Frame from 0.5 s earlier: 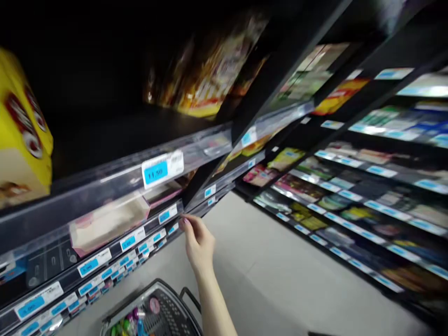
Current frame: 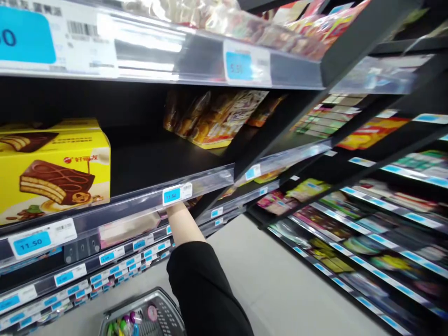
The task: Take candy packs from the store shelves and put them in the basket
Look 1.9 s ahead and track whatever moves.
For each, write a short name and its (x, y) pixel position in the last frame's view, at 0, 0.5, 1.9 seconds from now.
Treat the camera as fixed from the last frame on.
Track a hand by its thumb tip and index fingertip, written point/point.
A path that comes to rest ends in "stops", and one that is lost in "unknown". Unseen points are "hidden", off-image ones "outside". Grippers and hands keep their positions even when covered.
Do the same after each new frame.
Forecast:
pink-topped clear bottle of candy balls: hidden (186, 238) outside

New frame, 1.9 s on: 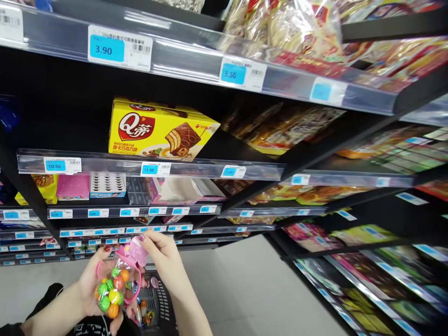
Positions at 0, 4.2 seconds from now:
right hand: (139, 233)/(144, 250) (82, 243)/(80, 239)

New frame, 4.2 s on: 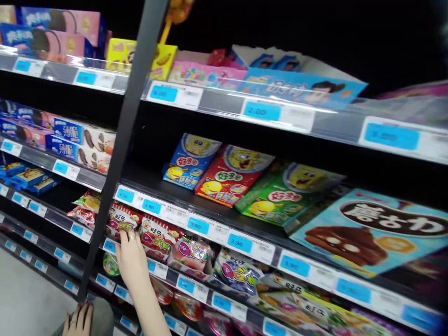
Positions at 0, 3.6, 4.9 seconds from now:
right hand: (120, 243)/(118, 232) (161, 253)/(162, 250) (165, 256)/(166, 260)

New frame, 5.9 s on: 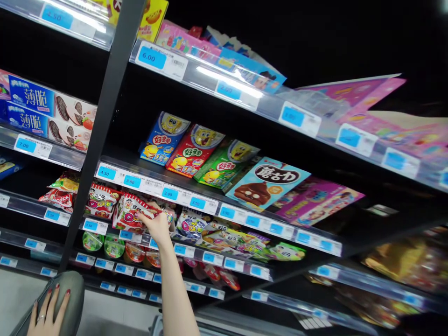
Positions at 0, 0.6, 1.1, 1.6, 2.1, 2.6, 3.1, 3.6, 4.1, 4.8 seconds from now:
red strawberry QQ gummy pack: (133, 213) (131, 211) (127, 212) (130, 312) (100, 332) (115, 323) (131, 331) outside outside outside
red strawberry QQ gummy pack: hidden hidden hidden (100, 317) (91, 312) (84, 309) (92, 327) (85, 327) (85, 322) (79, 318)
red strawberry QQ gummy pack: hidden hidden hidden (88, 298) hidden hidden hidden (101, 277) (100, 274) (95, 271)
left hand: (59, 327)/(67, 295) (65, 321)/(75, 289) (137, 251)/(133, 230) unknown
right hand: (137, 212)/(141, 208) (140, 207)/(145, 212) (140, 212)/(140, 216) (134, 281)/(137, 266) (108, 303)/(116, 290) outside (146, 334)/(140, 331) outside (149, 327)/outside outside

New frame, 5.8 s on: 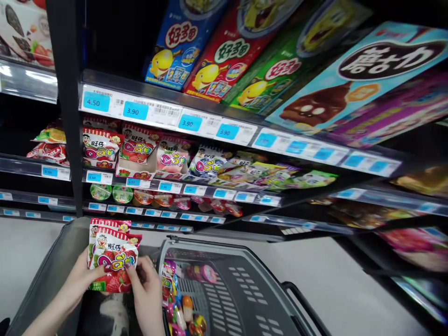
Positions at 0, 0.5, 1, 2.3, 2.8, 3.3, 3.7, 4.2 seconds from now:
red strawberry QQ gummy pack: (114, 262) (144, 250) (196, 276) (173, 275) (169, 271) (169, 270) hidden hidden
red strawberry QQ gummy pack: (106, 230) (92, 241) (90, 238) (92, 237) (92, 236) (95, 236) (128, 258) (177, 281)
left hand: (111, 262)/(108, 247) (91, 245)/(91, 243) (88, 242)/(90, 242) (91, 242)/(92, 240) (90, 242)/(93, 239) (95, 247)/(94, 241) (123, 264)/(125, 250) (98, 264)/(105, 247)
right hand: (127, 263)/(127, 271) (163, 248)/(159, 257) (165, 251)/(170, 262) (183, 274)/(181, 283) (169, 276)/(171, 284) (178, 273)/(183, 286) (134, 261)/(131, 250) (155, 274)/(150, 286)

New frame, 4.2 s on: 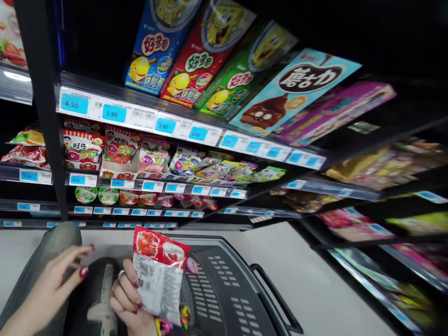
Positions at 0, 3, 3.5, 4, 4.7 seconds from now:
bunch of red strawberry QQ gummy packs: (121, 147) (116, 158) (128, 157) (120, 276) (107, 266)
left hand: (83, 269)/(91, 250) (92, 235)/(106, 222) (116, 191)/(114, 172) (98, 296)/(107, 256) (103, 283)/(105, 254)
right hand: (139, 271)/(134, 284) (118, 154)/(120, 144) (142, 163)/(131, 156) (135, 258)/(135, 265) (131, 243)/(139, 228)

